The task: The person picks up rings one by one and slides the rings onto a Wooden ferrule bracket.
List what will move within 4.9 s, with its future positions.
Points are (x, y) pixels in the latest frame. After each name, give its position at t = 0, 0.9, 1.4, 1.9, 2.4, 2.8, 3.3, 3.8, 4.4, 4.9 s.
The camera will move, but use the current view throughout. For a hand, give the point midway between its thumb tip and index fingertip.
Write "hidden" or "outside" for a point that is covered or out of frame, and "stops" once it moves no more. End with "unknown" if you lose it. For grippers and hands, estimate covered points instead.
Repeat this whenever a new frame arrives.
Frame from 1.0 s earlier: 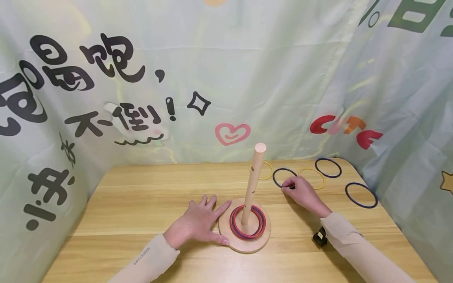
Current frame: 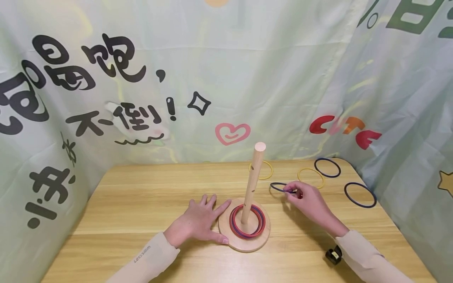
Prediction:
blue plastic ring: (284, 188) (284, 205) (280, 180) (268, 162) (256, 176) (253, 192) (252, 209) (251, 217) (249, 220) (248, 220)
right hand: (290, 194) (301, 192) (304, 168) (291, 153) (275, 168) (269, 184) (268, 202) (268, 209) (265, 213) (270, 203)

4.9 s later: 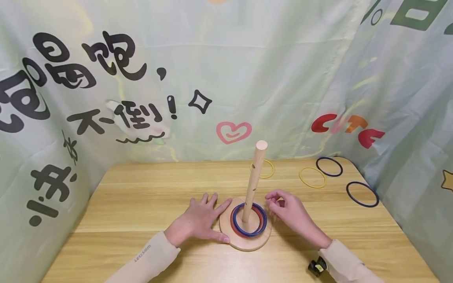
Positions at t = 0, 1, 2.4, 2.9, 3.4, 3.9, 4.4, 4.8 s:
yellow plastic ring: (263, 168) (262, 169) (266, 175) (270, 179) (280, 193) (282, 194) (291, 178) (288, 163)
right hand: (271, 203) (270, 176) (268, 180) (273, 179) (284, 182) (293, 182) (302, 168) (301, 152)

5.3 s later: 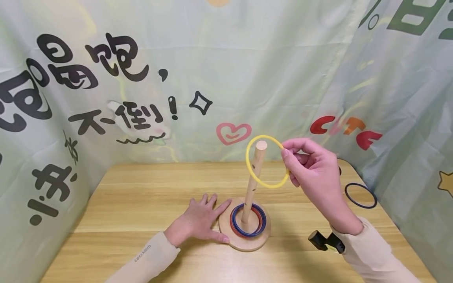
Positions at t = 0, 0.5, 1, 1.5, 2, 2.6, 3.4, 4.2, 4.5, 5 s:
yellow plastic ring: (268, 161) (257, 172) (251, 192) (249, 208) (251, 219) stops
blue plastic ring: (361, 196) (361, 196) (361, 196) (361, 196) (361, 196) (361, 196) (361, 196) (360, 194) (359, 194) (350, 198)
right hand: (286, 152) (275, 164) (266, 182) (264, 200) (265, 210) (269, 208) (329, 194) (358, 197) (357, 200) (349, 206)

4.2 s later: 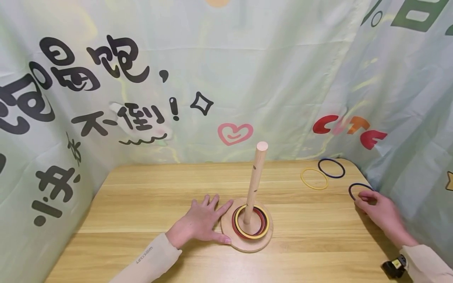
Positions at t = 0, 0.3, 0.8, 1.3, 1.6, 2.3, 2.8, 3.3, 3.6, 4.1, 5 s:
blue plastic ring: (364, 195) (364, 195) (354, 199) (336, 204) (327, 209) (305, 213) (292, 206) (279, 180) (269, 166) (261, 165) (254, 207)
right hand: (363, 198) (362, 201) (353, 206) (342, 210) (334, 209) (321, 207) (316, 196) (301, 170) (292, 160) (281, 159) (268, 199)

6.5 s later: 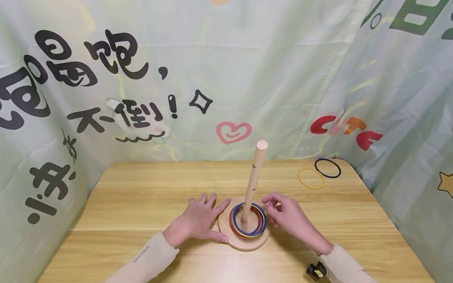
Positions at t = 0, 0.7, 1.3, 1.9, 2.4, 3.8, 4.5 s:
yellow plastic ring: (311, 178) (311, 178) (310, 179) (310, 181) (302, 186) (281, 209) (281, 178)
right hand: (268, 206) (295, 191) (310, 184) (310, 189) (306, 191) (300, 199) (306, 171)

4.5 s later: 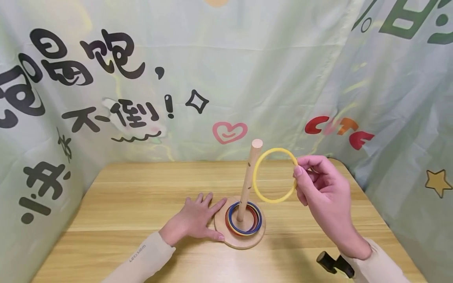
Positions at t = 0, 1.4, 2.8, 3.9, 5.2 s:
yellow plastic ring: (275, 175) (250, 182) (246, 217) stops
right hand: (300, 169) (267, 176) (263, 210) (286, 196) (324, 173)

